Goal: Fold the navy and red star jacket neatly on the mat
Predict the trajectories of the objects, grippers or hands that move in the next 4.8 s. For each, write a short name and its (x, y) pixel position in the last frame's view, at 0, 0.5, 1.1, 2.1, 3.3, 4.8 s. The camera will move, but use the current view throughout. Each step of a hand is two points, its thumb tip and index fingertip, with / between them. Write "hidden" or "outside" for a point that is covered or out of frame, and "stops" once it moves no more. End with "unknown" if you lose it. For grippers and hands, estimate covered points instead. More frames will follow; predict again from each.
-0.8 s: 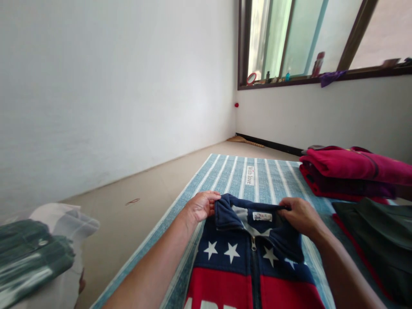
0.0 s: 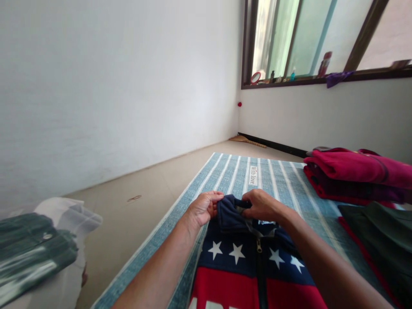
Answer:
left hand: (224, 199)/(222, 195) (224, 210)/(221, 207) (224, 212)/(221, 206) (226, 219)/(230, 205) (227, 208)/(232, 208) (250, 220)/(247, 214)
right hand: (245, 213)/(244, 213) (249, 209)/(241, 206) (241, 207)/(237, 208) (237, 204)/(235, 207) (245, 230)/(246, 232) (241, 231)/(242, 233)

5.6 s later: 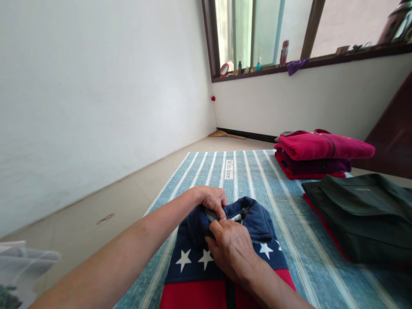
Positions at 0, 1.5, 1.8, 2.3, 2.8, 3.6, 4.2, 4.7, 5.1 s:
left hand: (224, 223)/(218, 215) (227, 219)/(231, 215) (226, 218)/(231, 215) (226, 217)/(230, 215) (210, 214)/(215, 209) (205, 209)/(211, 206) (206, 211)/(211, 208) (209, 209)/(212, 206) (209, 208)/(213, 202)
right hand: (211, 236)/(212, 237) (206, 239)/(208, 241) (206, 238)/(208, 239) (203, 246)/(206, 248) (204, 246)/(206, 248) (206, 241)/(209, 242) (206, 239)/(208, 237) stops

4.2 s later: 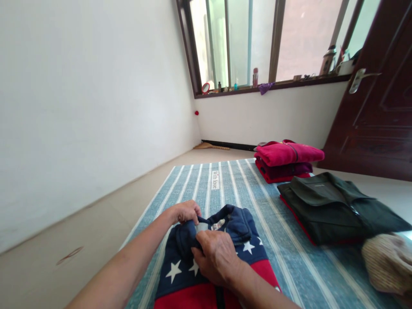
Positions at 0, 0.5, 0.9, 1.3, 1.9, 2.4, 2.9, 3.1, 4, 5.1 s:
left hand: (195, 224)/(200, 220) (198, 221)/(201, 218) (198, 220)/(202, 213) (198, 221)/(203, 214) (198, 223)/(201, 216) (205, 220)/(204, 217) (204, 218)/(206, 217) (210, 219)/(210, 217) (214, 213)/(212, 210) (242, 205)/(234, 209)
right hand: (196, 250)/(199, 248) (194, 250)/(198, 247) (194, 250)/(198, 247) (210, 216)/(212, 213) (229, 207)/(227, 202) (231, 207)/(229, 203) (228, 208)/(229, 203) (227, 208)/(229, 202) (234, 231)/(234, 234) (235, 243)/(231, 246)

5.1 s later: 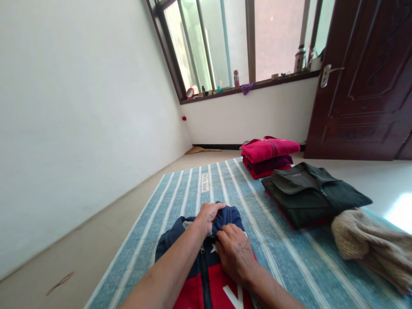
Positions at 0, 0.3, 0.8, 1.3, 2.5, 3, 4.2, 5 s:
navy and red star jacket: (203, 269) (203, 271) (205, 274) (206, 276) (208, 287) (209, 289) (215, 288) (216, 291)
left hand: (227, 205)/(220, 209) (226, 210)/(218, 212) (224, 212)/(223, 209) (225, 215)/(224, 210) (200, 251)/(205, 233) (189, 259)/(186, 240) (171, 239)/(170, 239) (168, 239)/(164, 239)
right hand: (221, 241)/(218, 245) (221, 243)/(218, 248) (225, 232)/(220, 235) (221, 237)/(218, 239) (215, 244)/(213, 251) (215, 241)/(214, 251) (244, 228)/(245, 226) (241, 232)/(245, 225)

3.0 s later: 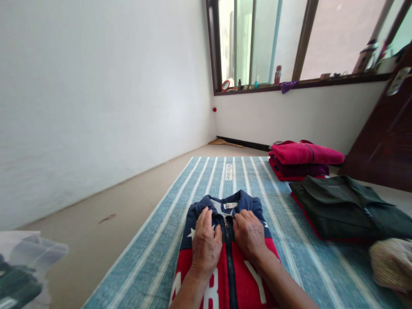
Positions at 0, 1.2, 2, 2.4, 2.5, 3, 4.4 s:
navy and red star jacket: (229, 252) (231, 255) (232, 258) (231, 262) (230, 261) (229, 261) (234, 258)
left hand: (214, 224)/(213, 209) (200, 205)/(198, 205) (196, 205)/(193, 204) (195, 205)/(194, 205) (195, 204)/(193, 205) (194, 203)/(193, 205) (228, 242)/(234, 228)
right hand: (237, 218)/(235, 226) (266, 216)/(265, 216) (262, 219)/(265, 215) (226, 277)/(229, 241) (224, 280)/(227, 243) (224, 280)/(228, 242) (248, 294)/(251, 259)

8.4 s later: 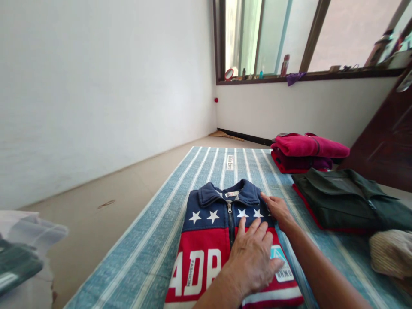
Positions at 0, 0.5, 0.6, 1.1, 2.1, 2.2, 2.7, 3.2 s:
left hand: (288, 261)/(276, 237) (235, 254)/(227, 227) (232, 253)/(224, 226) (213, 248)/(200, 227) (192, 240)/(190, 236) (192, 240)/(189, 235) (195, 226)/(193, 228) (195, 227)/(192, 228)
right hand: (259, 193)/(264, 204) (262, 208)/(262, 218) (262, 209)/(262, 219) (261, 209)/(263, 219) (262, 211)/(263, 220) (262, 211)/(263, 219) (263, 209)/(263, 218) (263, 207)/(264, 220)

